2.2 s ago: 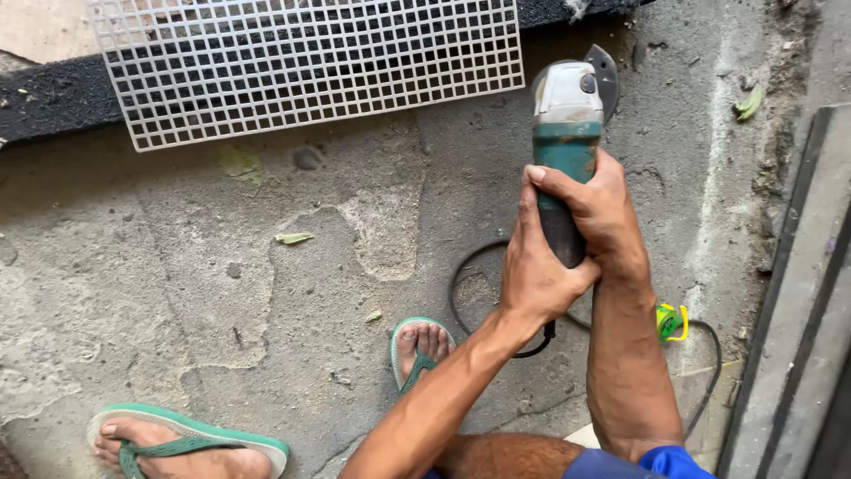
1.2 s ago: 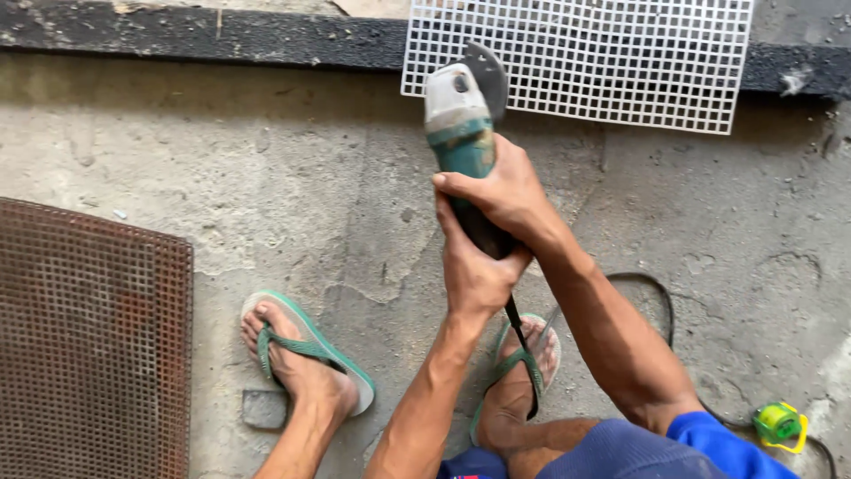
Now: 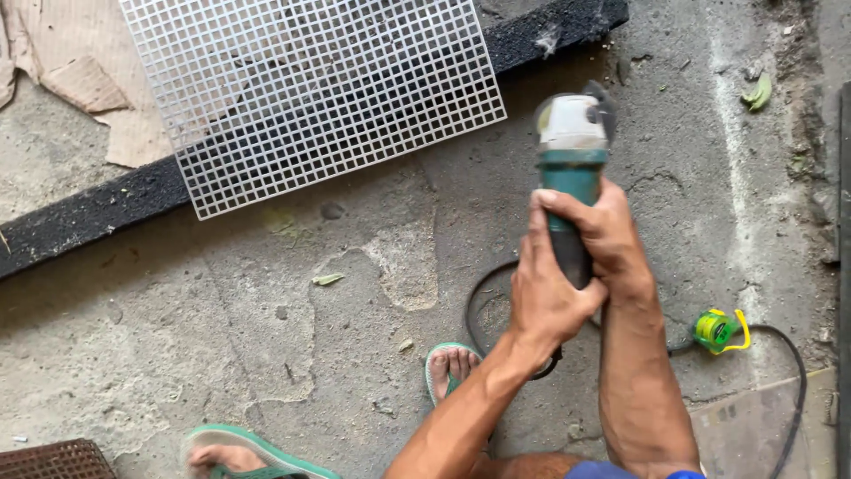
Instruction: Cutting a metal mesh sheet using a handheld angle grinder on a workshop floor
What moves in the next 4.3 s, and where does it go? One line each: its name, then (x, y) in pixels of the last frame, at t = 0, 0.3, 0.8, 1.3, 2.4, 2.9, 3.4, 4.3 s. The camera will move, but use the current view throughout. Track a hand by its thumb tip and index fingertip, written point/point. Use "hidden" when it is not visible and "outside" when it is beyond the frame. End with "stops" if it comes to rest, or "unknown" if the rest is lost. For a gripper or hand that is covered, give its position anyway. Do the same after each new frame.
teal angle grinder: (572, 182) (631, 221) (690, 278) (749, 326) (624, 347) (651, 339) (676, 331) (718, 287)
silver metal mesh sheet: (312, 82) (312, 82) (312, 82) (290, 141) (307, 198) (312, 162) (139, 110) (307, 135)
left hand: (598, 283)/(535, 197) (612, 323)/(592, 226) (573, 316)/(565, 266) (324, 178)/(334, 159) (333, 249)/(344, 246) (319, 202)/(323, 176) outside (326, 203)/(326, 204)
right hand: (538, 192)/(554, 184) (604, 223)/(605, 223) (674, 270)/(685, 252) (747, 316)/(728, 307) (453, 366)/(465, 364) (447, 358)/(463, 365) (448, 354)/(465, 349) (737, 258)/(707, 252)

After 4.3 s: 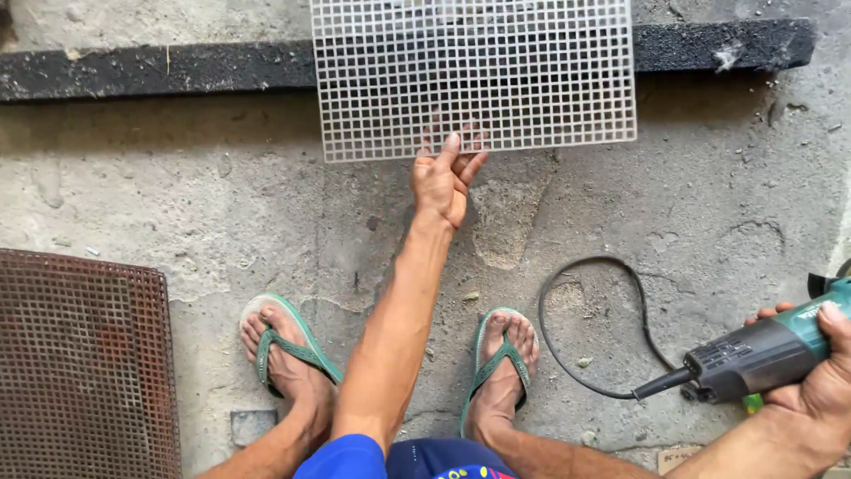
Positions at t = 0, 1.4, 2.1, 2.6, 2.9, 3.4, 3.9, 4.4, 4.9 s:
teal angle grinder: (795, 339) (596, 214) (380, 229) (356, 220) (415, 217) (353, 215) (397, 219) (394, 208) (478, 205)
silver metal mesh sheet: (475, 64) (482, 86) stops
left hand: (453, 137)/(451, 139) (576, 339)/(537, 235) (427, 300)/(367, 237) (407, 286)/(353, 236) (468, 295)/(407, 239) (418, 268)/(350, 229) (452, 282)/(393, 236) (464, 272)/(396, 231) (540, 280)/(468, 227)
right hand: (830, 315)/(792, 306) (570, 225)/(590, 205) (349, 263)/(375, 243) (330, 257)/(365, 229) (384, 251)/(417, 225) (335, 258)/(371, 224) (371, 257)/(406, 223) (369, 247)/(405, 215) (444, 238)/(477, 211)

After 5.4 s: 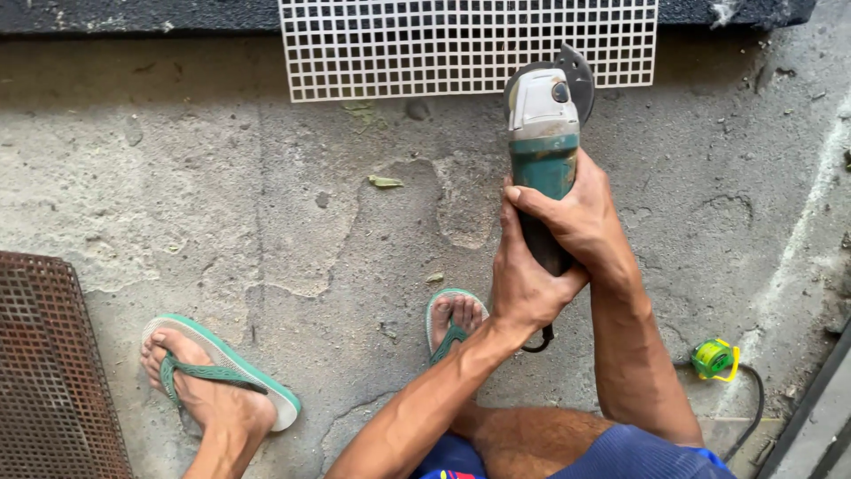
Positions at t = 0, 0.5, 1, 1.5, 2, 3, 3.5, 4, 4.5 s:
teal angle grinder: (545, 162) (646, 142) (715, 153) (726, 210) (792, 305) (741, 322) (741, 247) (731, 259) (691, 263)
left hand: (596, 263)/(514, 184) (667, 242)/(597, 150) (708, 252)/(659, 155) (681, 314)/(675, 191) (667, 375)/(627, 295) (676, 377)/(657, 343) (675, 311)/(658, 268) (537, 389)/(520, 363) (215, 276)/(181, 268)
right hand: (490, 194)/(523, 171) (586, 163)/(617, 153) (675, 166)/(693, 156) (693, 208)/(700, 203) (789, 296)/(761, 271) (756, 329)/(726, 279) (681, 264)/(678, 266) (687, 290)/(690, 290) (645, 276)/(676, 290)

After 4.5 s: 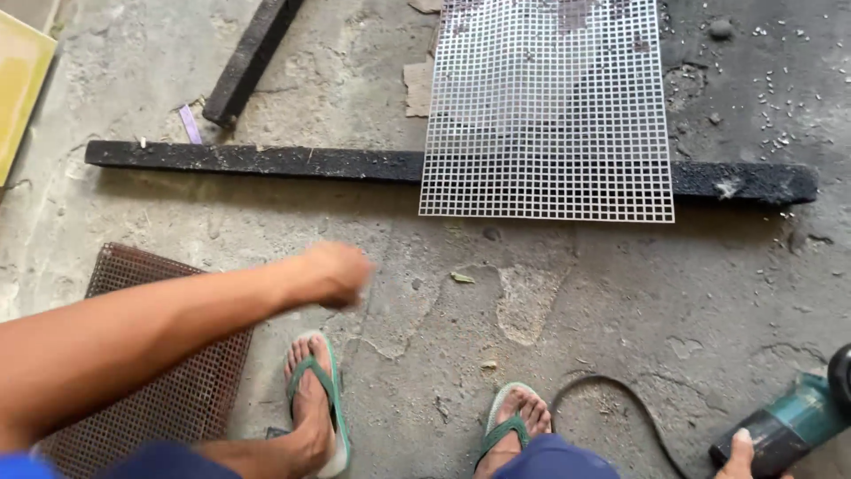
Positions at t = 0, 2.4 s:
teal angle grinder: (798, 419) (815, 417)
thick black wooden beam: (253, 60) outside
left hand: (355, 300)/(340, 290) (199, 87)/(185, 38)
right hand: (744, 429)/(791, 456) outside

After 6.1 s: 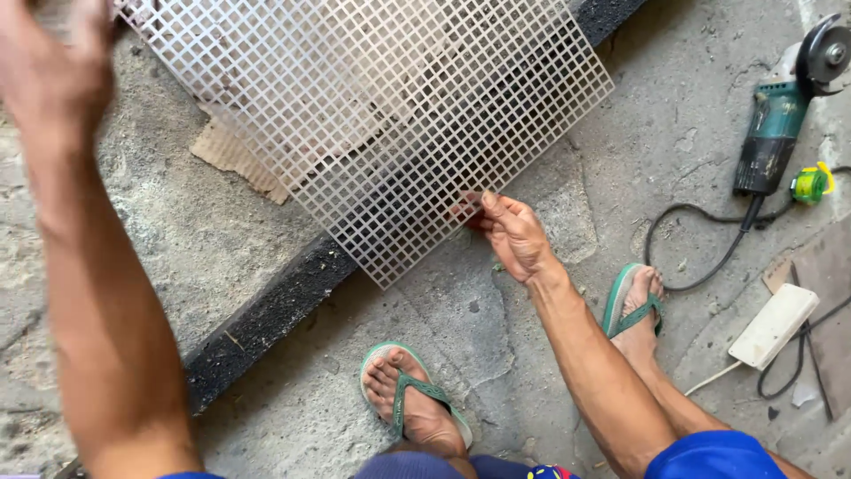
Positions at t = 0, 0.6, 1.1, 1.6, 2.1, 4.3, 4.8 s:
silver metal mesh sheet: (372, 87) (386, 98) (383, 68) (377, 70) (382, 51) (493, 32) outside
thick black wooden beam: hidden hidden outside outside outside (41, 16) outside
left hand: outside (309, 227)/(287, 205) (344, 231)/(317, 212) (366, 224)/(345, 219) (353, 194)/(340, 192) outside unknown
right hand: (486, 205)/(471, 202) (490, 185)/(487, 189) (487, 189)/(488, 194) (515, 193)/(517, 201) (510, 162)/(511, 172) (648, 182)/(632, 185) (597, 202)/(589, 207)

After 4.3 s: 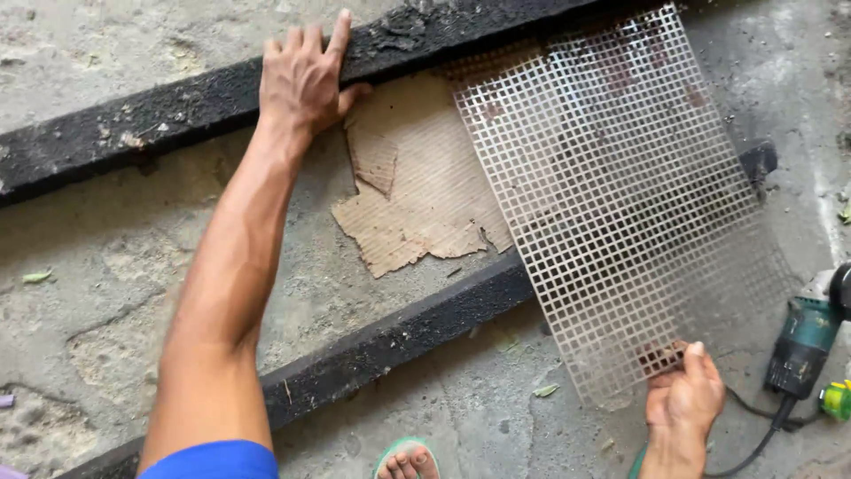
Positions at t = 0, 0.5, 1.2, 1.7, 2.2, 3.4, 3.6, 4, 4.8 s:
silver metal mesh sheet: (622, 200) (589, 145) (556, 127) (565, 154) (605, 216) (605, 216) (605, 216) (582, 175) (565, 204)
thick black wooden beam: (286, 87) (229, 63) (131, 23) (131, 23) (131, 23) (131, 23) (131, 23) (131, 23) hidden
right hand: (700, 347)/(684, 346) (649, 352)/(639, 353) (595, 279)/(585, 285) (588, 272)/(579, 281) (635, 390)/(635, 377) (685, 417)/(692, 394) (618, 292)/(607, 297) (601, 257)/(596, 268) (778, 434)/(799, 426)

